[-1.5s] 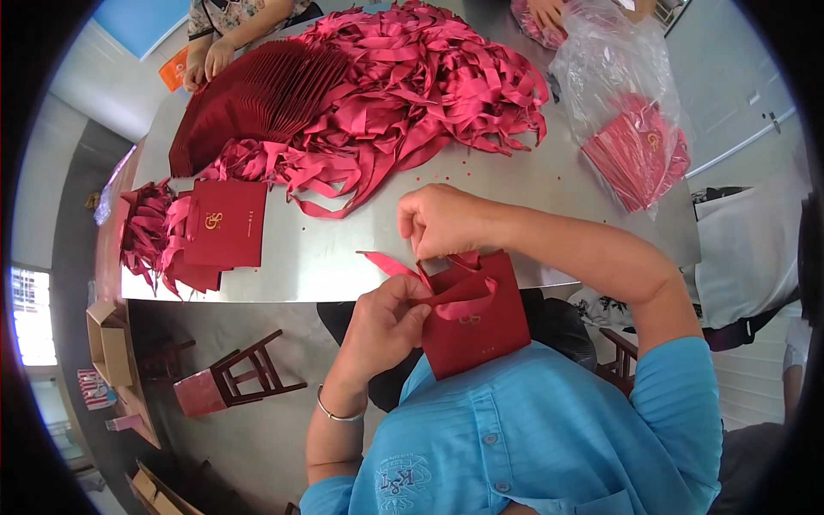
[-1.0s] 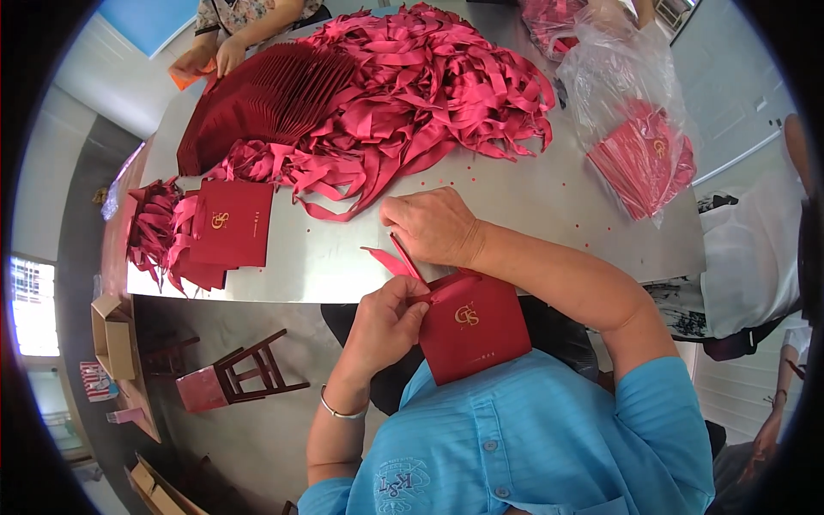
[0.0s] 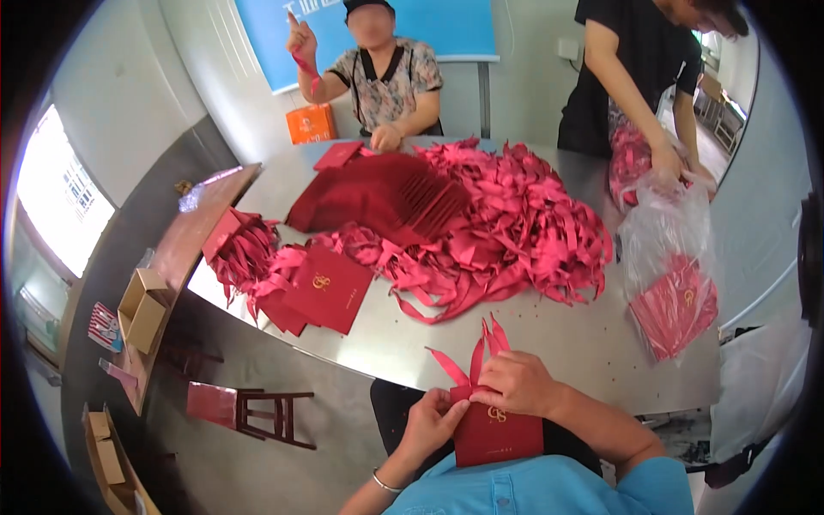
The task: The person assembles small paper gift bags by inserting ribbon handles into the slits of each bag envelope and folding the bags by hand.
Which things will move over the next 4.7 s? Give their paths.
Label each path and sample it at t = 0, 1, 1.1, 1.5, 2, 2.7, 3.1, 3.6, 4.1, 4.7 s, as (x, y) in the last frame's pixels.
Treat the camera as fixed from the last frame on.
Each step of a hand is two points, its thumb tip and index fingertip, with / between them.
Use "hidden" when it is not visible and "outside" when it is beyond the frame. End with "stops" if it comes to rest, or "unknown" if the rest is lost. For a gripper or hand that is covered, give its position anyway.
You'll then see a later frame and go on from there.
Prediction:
red paper gift bag with gold logo: (497, 425) (482, 418) (476, 409) (470, 388) (470, 381) (461, 375) (486, 412) (501, 443) (485, 463) (480, 474)
left hand: (465, 403)/(457, 401) (456, 388)/(454, 381) (449, 377)/(448, 370) (447, 352)/(449, 347) (450, 333)/(444, 318) (433, 345)/(366, 284) (455, 378)/(415, 324) (474, 422)/(472, 395) (461, 439)/(458, 411) (451, 456)/(448, 429)
right hand: (477, 398)/(489, 385) (501, 363)/(504, 356) (512, 356)/(514, 352) (525, 344)/(531, 323) (400, 339)/(441, 191) (506, 312)/(565, 237) (528, 347)/(538, 307) (548, 384)/(549, 371) (545, 379)/(546, 372) (542, 382)/(545, 379)

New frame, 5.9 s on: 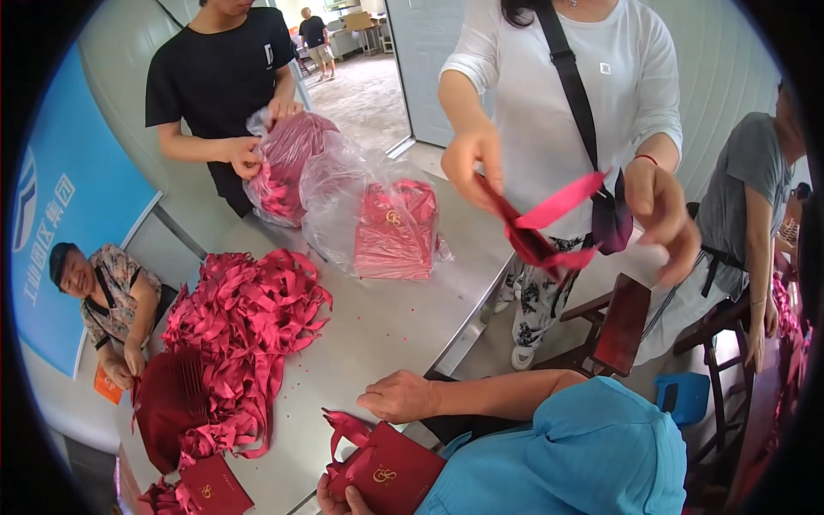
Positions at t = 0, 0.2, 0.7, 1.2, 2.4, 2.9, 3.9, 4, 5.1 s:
left hand: (350, 486)/(325, 474) (348, 489)/(324, 478) (348, 491)/(325, 480) (350, 492)/(328, 481) (344, 482)/(318, 471) (366, 476)/(345, 472) (373, 477)/(334, 472) (375, 477)/(335, 471) (372, 472)/(359, 465)
right hand: (374, 405)/(373, 402) (374, 406)/(374, 404) (373, 406)/(374, 403) (375, 404)/(370, 403) (371, 424)/(363, 416) (376, 436)/(368, 429) (340, 469)/(361, 462) (339, 474)/(358, 466) (318, 409)/(316, 402)

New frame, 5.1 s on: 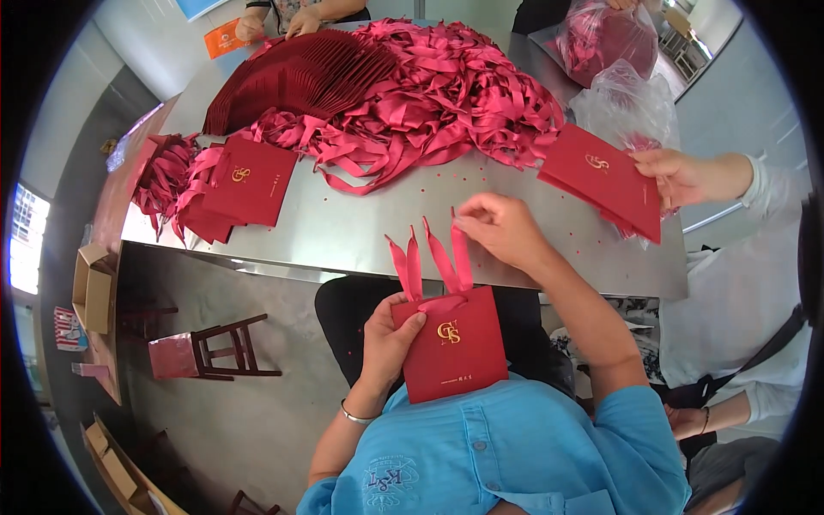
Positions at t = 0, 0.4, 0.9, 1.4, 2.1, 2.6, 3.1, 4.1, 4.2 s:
red paper gift bag with gold logo: (452, 342) (417, 324) (229, 180) (264, 185) hidden hidden hidden hidden hidden
red paper gift bag with gold logo: (603, 179) (603, 179) (603, 179) (603, 179) (279, 150) (326, 135) (287, 142) (275, 157) (269, 165)
left hand: (424, 313)/(417, 294) (379, 295)/(376, 281) (185, 187)/(174, 188) (341, 210)/(289, 185) (324, 202)/(298, 179) (327, 207)/(307, 179) (354, 198)/(346, 180) (351, 154)/(348, 138) (352, 157)/(349, 142)
right hand: (459, 218)/(459, 211) (486, 267)/(483, 284) (488, 261)/(484, 267) (490, 248)/(485, 247) (478, 249)/(474, 246) (568, 211)/(573, 205) (585, 215)/(588, 213) (396, 83)/(397, 95) (388, 84)/(392, 95)

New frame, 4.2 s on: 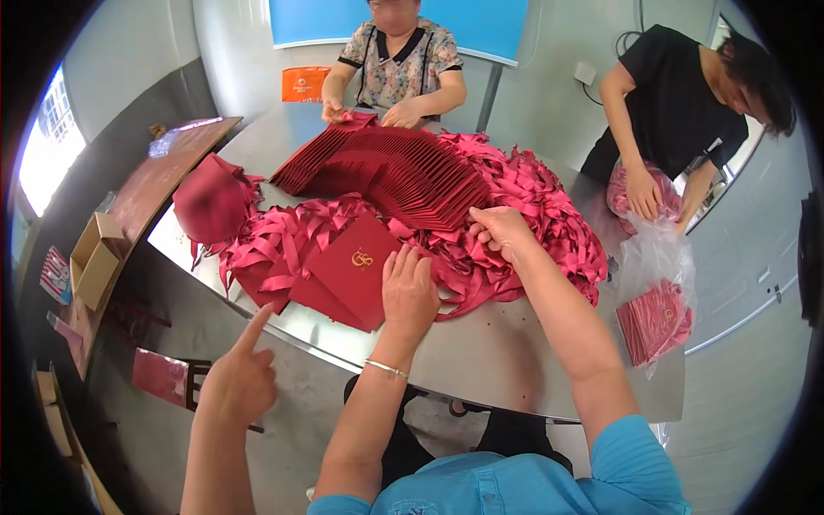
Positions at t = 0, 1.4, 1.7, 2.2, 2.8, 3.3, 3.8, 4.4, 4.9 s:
red paper gift bag with gold logo: (362, 265) (376, 266) (409, 305) (428, 375) (439, 451) (433, 449) (430, 453) (414, 450) (426, 460)
stack of red gift bags with ribbon handles: (322, 278) (322, 278) (322, 278) (322, 278) (322, 278) (321, 279) (323, 269) (337, 272) (337, 272)
small bunch of flat red paper bags: (465, 203) (501, 227) stops
left hand: (426, 273)/(428, 259) (368, 291)/(343, 263) (375, 345)/(342, 322) (404, 410)/(403, 396) (425, 463)/(422, 454) (417, 454)/(416, 441) (421, 460)/(420, 449) (400, 439)/(395, 438) (415, 452)/(413, 451)
right hand: (472, 210)/(471, 220) (381, 252)/(405, 214) (442, 287)/(454, 259) (458, 371)/(467, 366) (361, 334)/(372, 256) (350, 309)/(371, 217) (339, 302)/(363, 212) (459, 306)/(464, 294) (401, 272)/(407, 267)

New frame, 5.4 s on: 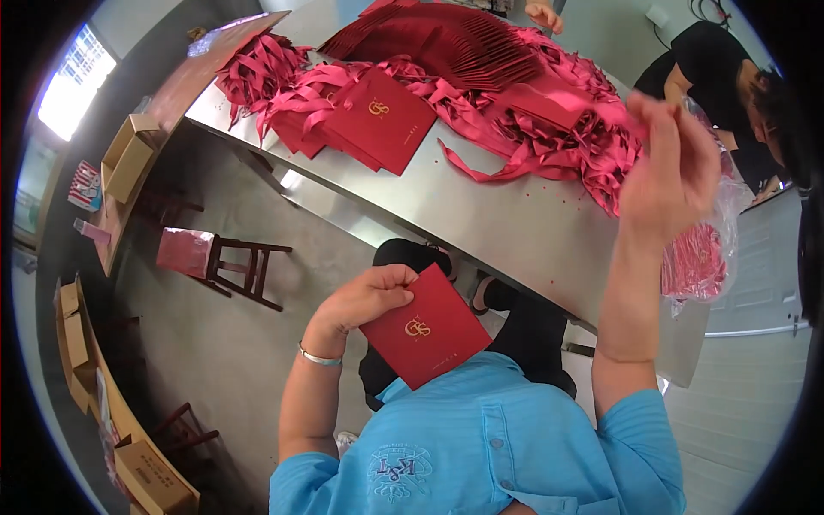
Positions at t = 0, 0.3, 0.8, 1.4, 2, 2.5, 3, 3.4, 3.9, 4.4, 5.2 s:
red paper gift bag with gold logo: (424, 327) (442, 331) (454, 332) (459, 343) (458, 336) (461, 338) (461, 338) (458, 340) (453, 339) (453, 342) (479, 341)
pink satin ribbon handle: (605, 113) (540, 229) (531, 239) (528, 249) (523, 253) (522, 258) (524, 261) (520, 261) (517, 262) (513, 263) (509, 304)
left hand: (410, 295)/(422, 292) (432, 303)/(448, 293) (444, 299)/(459, 294) (451, 312)/(466, 303) (464, 299)/(457, 300) (456, 308)/(463, 300) (457, 305)/(464, 298) (454, 303)/(462, 295) (447, 303)/(456, 294) (450, 305)/(460, 295) (482, 309)/(480, 297)
right hand: (623, 111)/(626, 98) (474, 262)/(470, 254) (472, 284)/(469, 276) (472, 292)/(475, 283) (492, 293)/(492, 286) (490, 307)/(492, 306) (481, 307)/(485, 307) (473, 304)/(481, 304) (464, 304)/(470, 303) (466, 303)/(471, 299) (499, 287)/(476, 278)

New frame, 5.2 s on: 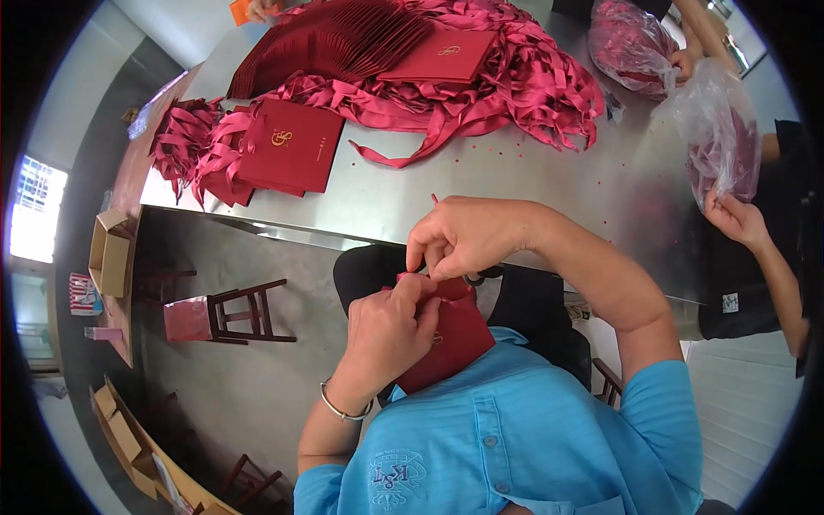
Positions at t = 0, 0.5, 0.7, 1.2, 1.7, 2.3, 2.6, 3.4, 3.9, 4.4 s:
red paper gift bag with gold logo: (440, 333) (444, 336) (444, 336) (445, 337) (437, 337) (435, 334) (437, 333) (459, 272) (461, 278) (459, 286)
pink satin ribbon handle: (461, 286) (463, 299) (463, 299) (455, 293) (453, 296) (463, 291) (485, 319) (515, 234) (479, 206) (475, 209)
left hand: (434, 299)/(427, 288) (442, 302)/(431, 297) (438, 302)/(425, 296) (428, 308)/(417, 301) (422, 310)/(416, 288) (415, 307)/(416, 289) (429, 299)/(427, 281) (455, 235)/(458, 217) (457, 239)/(460, 218) (462, 247)/(466, 232)
right hand: (444, 272)/(420, 270) (435, 295)/(407, 289) (436, 296)/(407, 291) (415, 260)/(402, 247) (462, 230)/(466, 232) (488, 268)/(484, 268) (506, 346)/(501, 307) (521, 214)/(517, 210) (469, 191)/(464, 191) (472, 196)/(447, 186)

